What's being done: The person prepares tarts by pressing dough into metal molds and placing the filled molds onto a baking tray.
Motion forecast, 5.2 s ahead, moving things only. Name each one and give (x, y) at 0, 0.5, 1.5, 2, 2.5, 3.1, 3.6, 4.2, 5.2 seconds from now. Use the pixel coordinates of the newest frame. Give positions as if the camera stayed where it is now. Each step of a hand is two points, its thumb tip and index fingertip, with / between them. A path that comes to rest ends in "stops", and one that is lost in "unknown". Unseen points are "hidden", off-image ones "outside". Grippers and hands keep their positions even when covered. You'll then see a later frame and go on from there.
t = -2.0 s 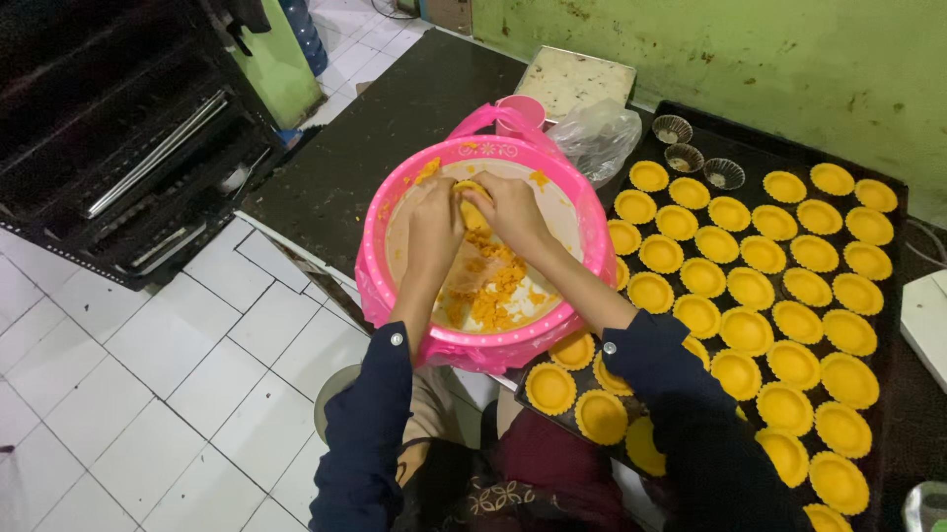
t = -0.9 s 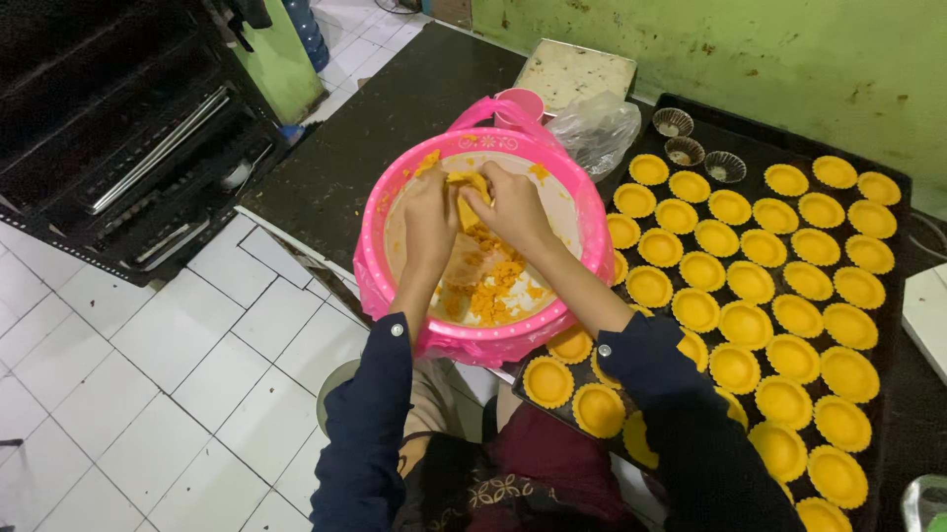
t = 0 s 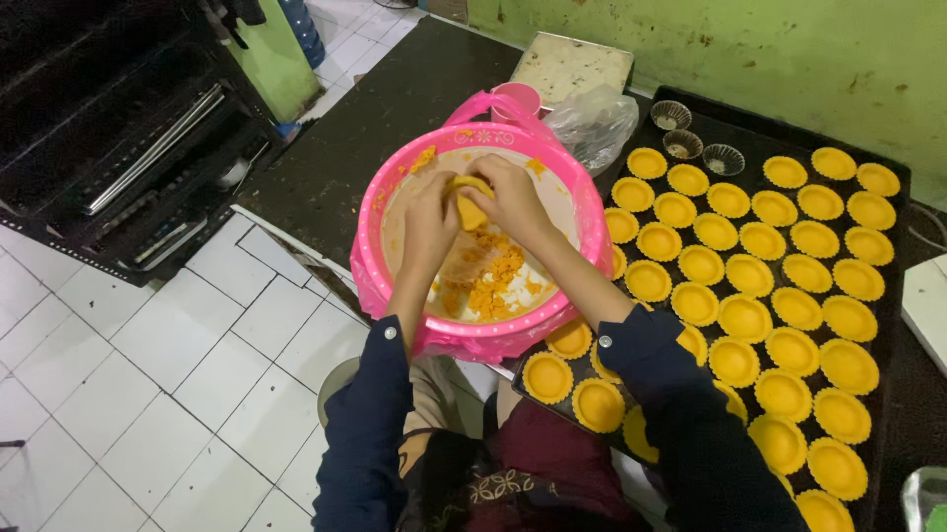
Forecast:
fluted tart mold lined with yellow dough: (471, 201) (475, 205) (470, 195) (468, 198) (470, 206) (466, 207) (454, 204) (470, 226) (448, 201)
left hand: (454, 203)/(461, 181) (462, 203)/(468, 180) (454, 198)/(437, 144) (451, 204)/(446, 154) (456, 204)/(454, 156) (474, 217)/(455, 166) (452, 185)/(459, 195) (478, 218)/(477, 212) (426, 175)/(440, 175)
right hand: (458, 195)/(468, 184) (465, 197)/(475, 186) (461, 189)/(476, 175) (459, 205)/(464, 180) (460, 203)/(467, 187) (457, 204)/(465, 191) (457, 214)/(448, 158) (475, 171)/(472, 194) (463, 184)/(460, 179)

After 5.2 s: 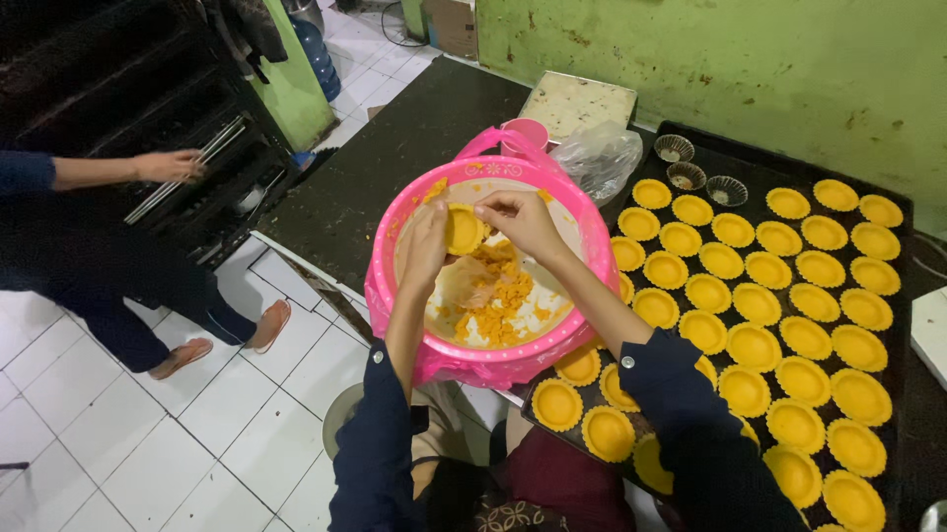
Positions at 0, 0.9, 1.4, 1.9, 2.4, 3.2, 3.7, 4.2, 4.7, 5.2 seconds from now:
fluted tart mold lined with yellow dough: (462, 231) (464, 235) (463, 229) (466, 237) (452, 231) (456, 229) (467, 231) (464, 231) (470, 241) (517, 196)
left hand: (442, 206)/(454, 206) (451, 206)/(463, 201) (440, 201)/(453, 207) (452, 208)/(464, 201) (440, 202)/(445, 209) (432, 207)/(440, 204) (449, 212)/(461, 207) (430, 196)/(459, 198) (421, 199)/(483, 224) (426, 200)/(453, 191)
right hand: (477, 215)/(474, 211) (474, 223)/(472, 216) (460, 246)/(467, 211) (485, 209)/(480, 217) (482, 232)/(479, 224) (491, 218)/(479, 210) (460, 266)/(449, 210) (468, 234)/(467, 216) (485, 198)/(474, 209) (492, 223)/(499, 162)

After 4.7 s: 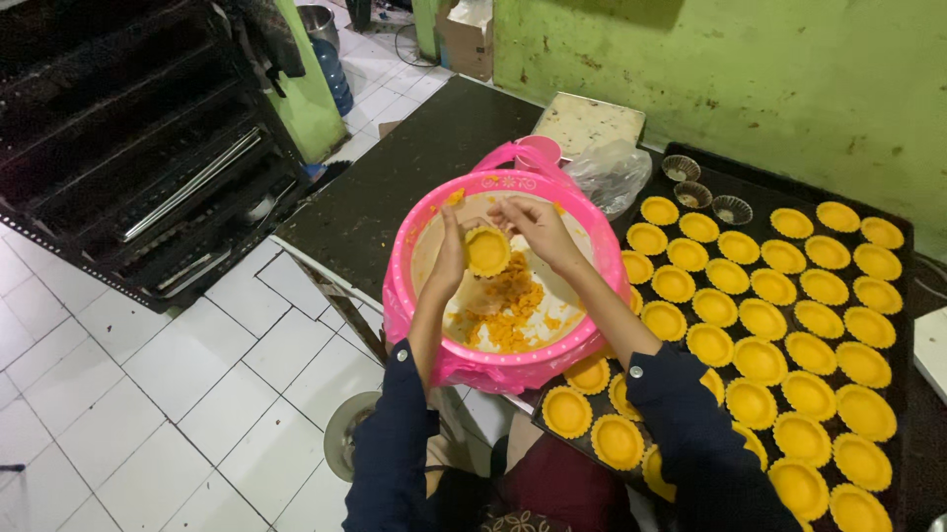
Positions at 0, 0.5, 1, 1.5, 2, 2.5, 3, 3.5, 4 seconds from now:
fluted tart mold lined with yellow dough: (485, 250) (529, 207) (801, 184) (798, 201) stops
fluted metal tart mold: (731, 210) (731, 210) (731, 210) (731, 210) (726, 171) (459, 245) (457, 250) (463, 250) (471, 260)
left hand: (443, 207)/(500, 233) (446, 208)/(470, 202) (460, 210)/(481, 206) (465, 216)/(483, 214) (471, 211)/(492, 216) (431, 216)/(466, 221) (427, 234)/(450, 232) (433, 228)/(455, 228) (444, 215)/(468, 221)
right hand: (503, 208)/(492, 218) (512, 230)/(520, 173) (789, 166)/(790, 177) (765, 182)/(795, 171) (705, 174)/(732, 147) (512, 256)/(489, 235) (550, 342)/(529, 309) (519, 296)/(500, 284) (582, 290)/(585, 282)

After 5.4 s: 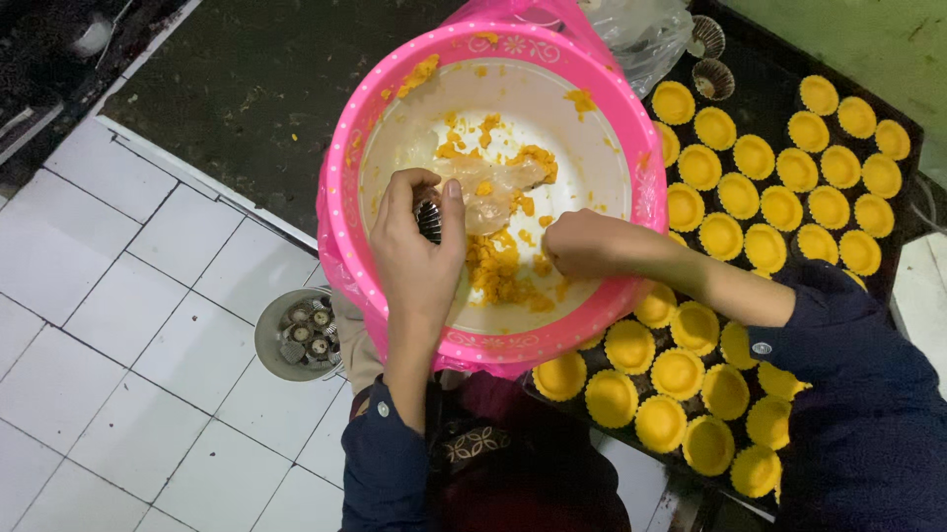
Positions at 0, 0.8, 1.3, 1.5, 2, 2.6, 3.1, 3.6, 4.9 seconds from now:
fluted metal tart mold: (429, 220) (483, 216) (481, 210) (485, 208) (483, 210) (486, 215) (474, 204) (462, 241) (434, 206)
lump of yellow dough: hidden hidden hidden hidden hidden hidden hidden (508, 266) (521, 155)
left hand: (454, 191)/(437, 189) (496, 197)/(495, 184) (495, 200)/(486, 178) (501, 200)/(489, 176) (490, 208)/(493, 184) (494, 209)/(499, 184) (467, 200)/(481, 182) (423, 207)/(459, 186) (394, 184)/(424, 185)
right hand: (565, 261)/(572, 268) (558, 215)/(561, 211) (538, 254)/(551, 262) (540, 256)/(546, 268) (540, 254)/(536, 271) (537, 271)/(552, 281) (529, 267)/(582, 263) (530, 263)/(504, 254) (550, 186)/(539, 144)

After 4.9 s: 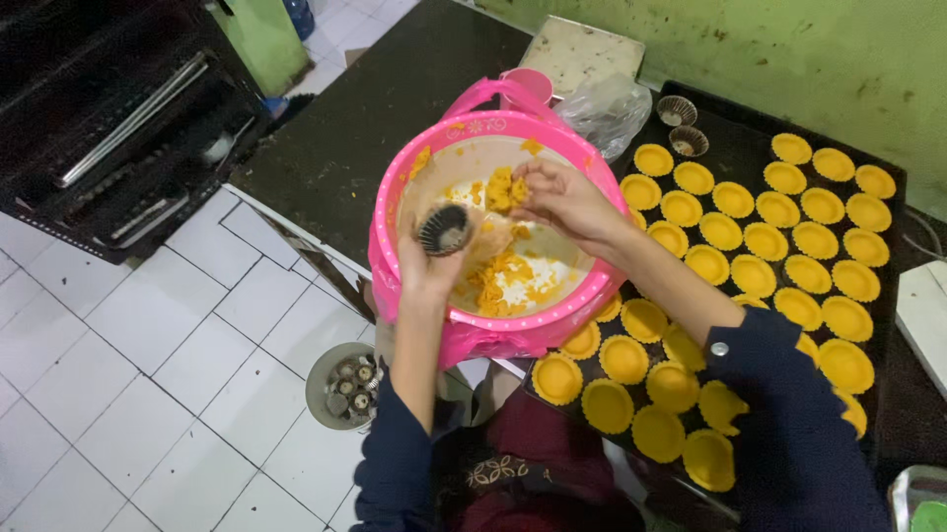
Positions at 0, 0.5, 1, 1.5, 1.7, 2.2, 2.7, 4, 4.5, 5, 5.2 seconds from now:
fluted metal tart mold: (444, 231) (465, 177) (391, 144) (366, 146) (363, 145) (367, 144) (372, 150) (381, 146) (388, 145) (465, 165) (487, 156)
lump of yellow dough: (505, 189) (464, 165) (388, 141) (363, 144) (360, 143) (362, 141) (368, 145) (378, 143) (384, 142) (464, 162) (489, 151)
left hand: (415, 214)/(436, 215) (463, 139)/(478, 147) (361, 131)/(375, 120) (333, 138)/(343, 129) (332, 138)/(343, 130) (333, 141)/(344, 133) (328, 136)/(342, 131) (360, 140)/(367, 136) (366, 136)/(371, 132) (453, 134)/(460, 140) (481, 114)/(502, 129)
right hand: (528, 210)/(518, 182) (477, 185)/(471, 179) (469, 164)/(460, 158) (424, 184)/(426, 134) (424, 190)/(418, 147) (393, 213)/(391, 201) (422, 288)/(417, 281) (448, 221)/(463, 192) (438, 223)/(440, 215) (489, 153)/(482, 122) (487, 157)/(489, 145)

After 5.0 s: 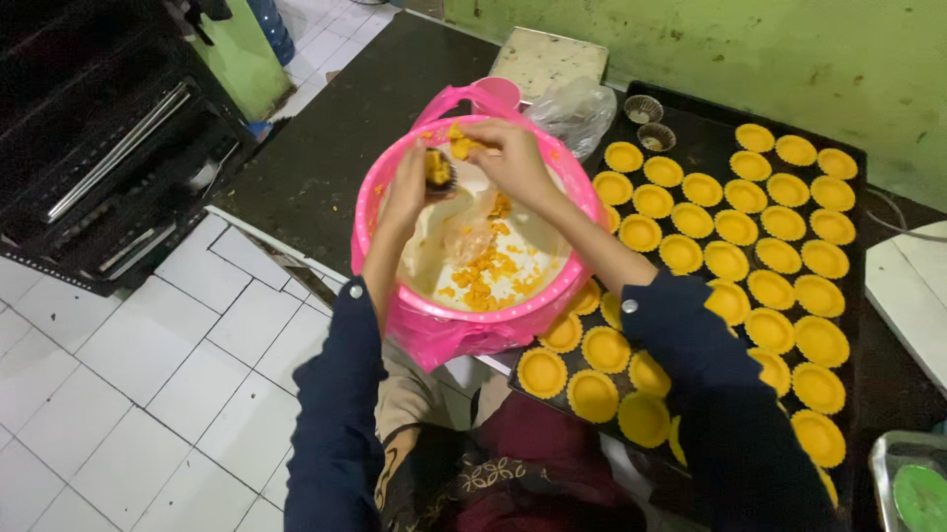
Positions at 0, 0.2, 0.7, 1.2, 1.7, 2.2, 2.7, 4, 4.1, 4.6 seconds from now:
fluted metal tart mold: (438, 171) (458, 161) (476, 156) (475, 158) (478, 167) (478, 164) (478, 171) stops
lump of yellow dough: (436, 168) (459, 156) (475, 154) (475, 156) (478, 166) (478, 163) (479, 172) stops
left hand: (423, 142)/(432, 148) (448, 122)/(471, 135) (452, 133)/(473, 132) (478, 155)/(468, 146) (483, 168)/(463, 144) (473, 166)/(459, 150) (471, 169)/(464, 144) (469, 174)/(472, 146) (463, 170)/(466, 153) (466, 172)/(471, 132)
right hand: (459, 158)/(450, 129) (457, 162)/(458, 150) (471, 162)/(475, 125) (483, 150)/(487, 164) (480, 160)/(491, 166) (481, 156)/(488, 148) (480, 162)/(489, 156) (479, 160)/(493, 154) (471, 168)/(481, 149) (466, 171)/(478, 154)

